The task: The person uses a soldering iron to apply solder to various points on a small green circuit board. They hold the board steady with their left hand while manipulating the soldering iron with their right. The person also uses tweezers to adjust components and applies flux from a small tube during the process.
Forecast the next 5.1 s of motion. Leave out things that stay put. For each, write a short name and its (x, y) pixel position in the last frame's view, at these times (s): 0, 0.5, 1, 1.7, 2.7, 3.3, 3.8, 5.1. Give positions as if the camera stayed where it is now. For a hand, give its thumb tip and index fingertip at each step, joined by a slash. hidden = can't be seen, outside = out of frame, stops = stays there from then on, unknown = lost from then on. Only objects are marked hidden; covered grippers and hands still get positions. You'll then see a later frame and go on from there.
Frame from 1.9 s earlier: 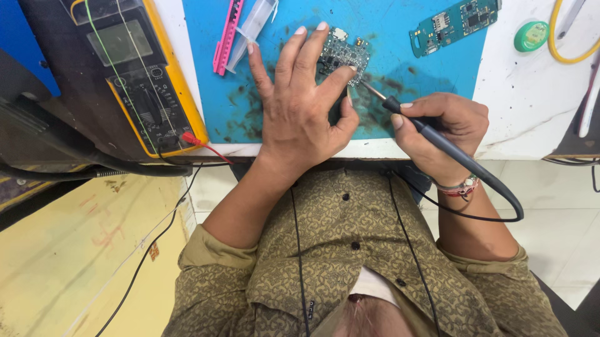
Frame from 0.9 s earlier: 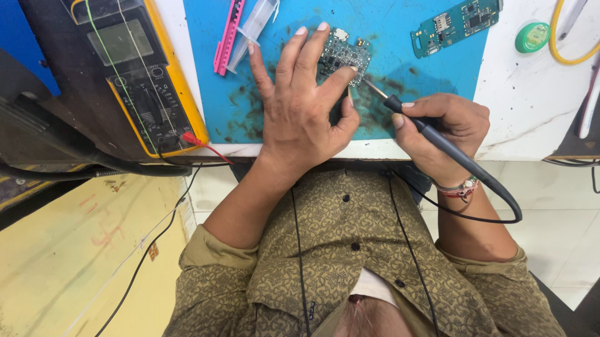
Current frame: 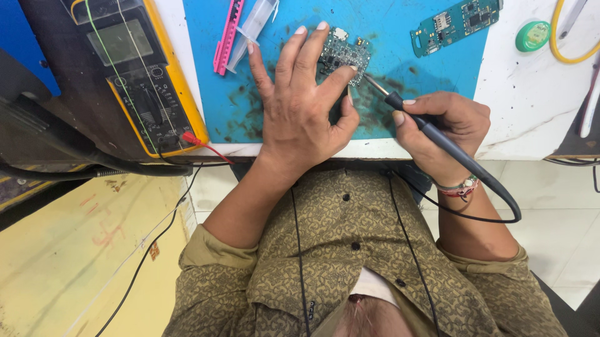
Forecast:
grey-handled soldering iron: (440, 139) (439, 138) (440, 137) (441, 134) (450, 132) (439, 144) (433, 141) (435, 141)
left hand: (349, 100)/(349, 73) (349, 100)/(349, 73) (349, 99)/(349, 73) (350, 99)/(350, 72) (341, 101)/(352, 44) (346, 108)/(346, 76) stops
right hand: (399, 112)/(410, 107) (400, 111)/(409, 107) (400, 109)/(410, 107) (402, 105)/(414, 105) (419, 102)/(431, 99) (405, 113)/(417, 113) (400, 111)/(412, 110) (400, 110)/(411, 111)

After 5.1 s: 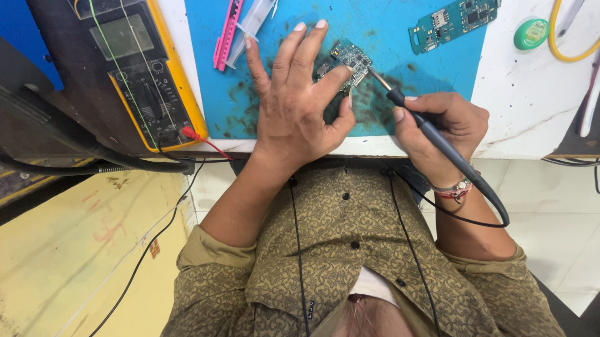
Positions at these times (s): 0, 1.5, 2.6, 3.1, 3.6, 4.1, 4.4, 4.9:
right hand: (400, 107)/(411, 107) (396, 113)/(406, 107) (393, 116)/(404, 112) (392, 118)/(403, 112) (392, 118)/(402, 112) (392, 118)/(402, 112) (394, 115)/(405, 108) (397, 112)/(407, 108)

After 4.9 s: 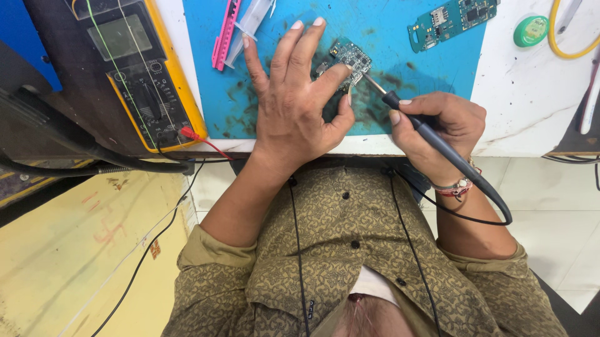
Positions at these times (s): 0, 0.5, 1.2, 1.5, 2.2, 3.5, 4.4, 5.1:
grey-handled soldering iron: (433, 139) (434, 138) (436, 135) (437, 133) (438, 132) (422, 157) stops
right hand: (396, 111)/(406, 106) (398, 109)/(408, 104) (401, 106)/(411, 104) (403, 104)/(414, 105) (405, 100)/(417, 101) (383, 129)/(397, 123) (386, 126)/(402, 121) (387, 126)/(402, 122)

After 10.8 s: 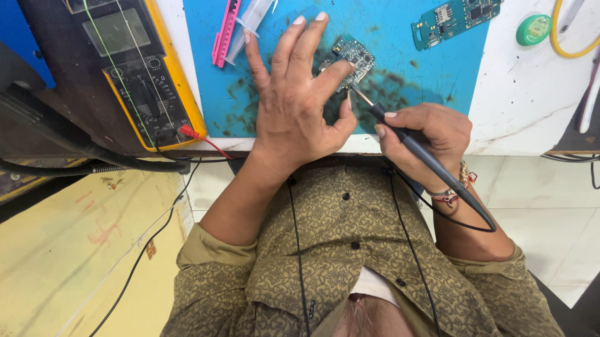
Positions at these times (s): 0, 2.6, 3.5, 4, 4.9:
grey-handled soldering iron: (420, 153) outside (421, 156) stops
right hand: (383, 124)/(395, 117) outside (382, 124)/(396, 120) stops

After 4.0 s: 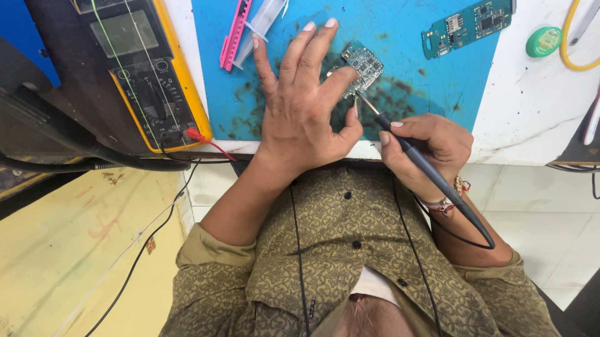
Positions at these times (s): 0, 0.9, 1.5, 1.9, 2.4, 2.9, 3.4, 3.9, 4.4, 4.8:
left hand: (353, 114)/(351, 78) (354, 112)/(351, 78) (354, 112)/(351, 78) (354, 112)/(351, 78) (353, 115)/(350, 79) (352, 117)/(351, 78) (349, 117)/(351, 80) (341, 114)/(362, 53) (358, 111)/(354, 51) (344, 113)/(345, 91)
right hand: (386, 131)/(400, 128) (386, 131)/(400, 128) (387, 130)/(400, 127) (386, 130)/(398, 127) (384, 131)/(399, 128) (382, 134)/(397, 130) (381, 135)/(395, 130) (395, 135)/(409, 131) (403, 133)/(416, 128) (388, 138)/(402, 132)

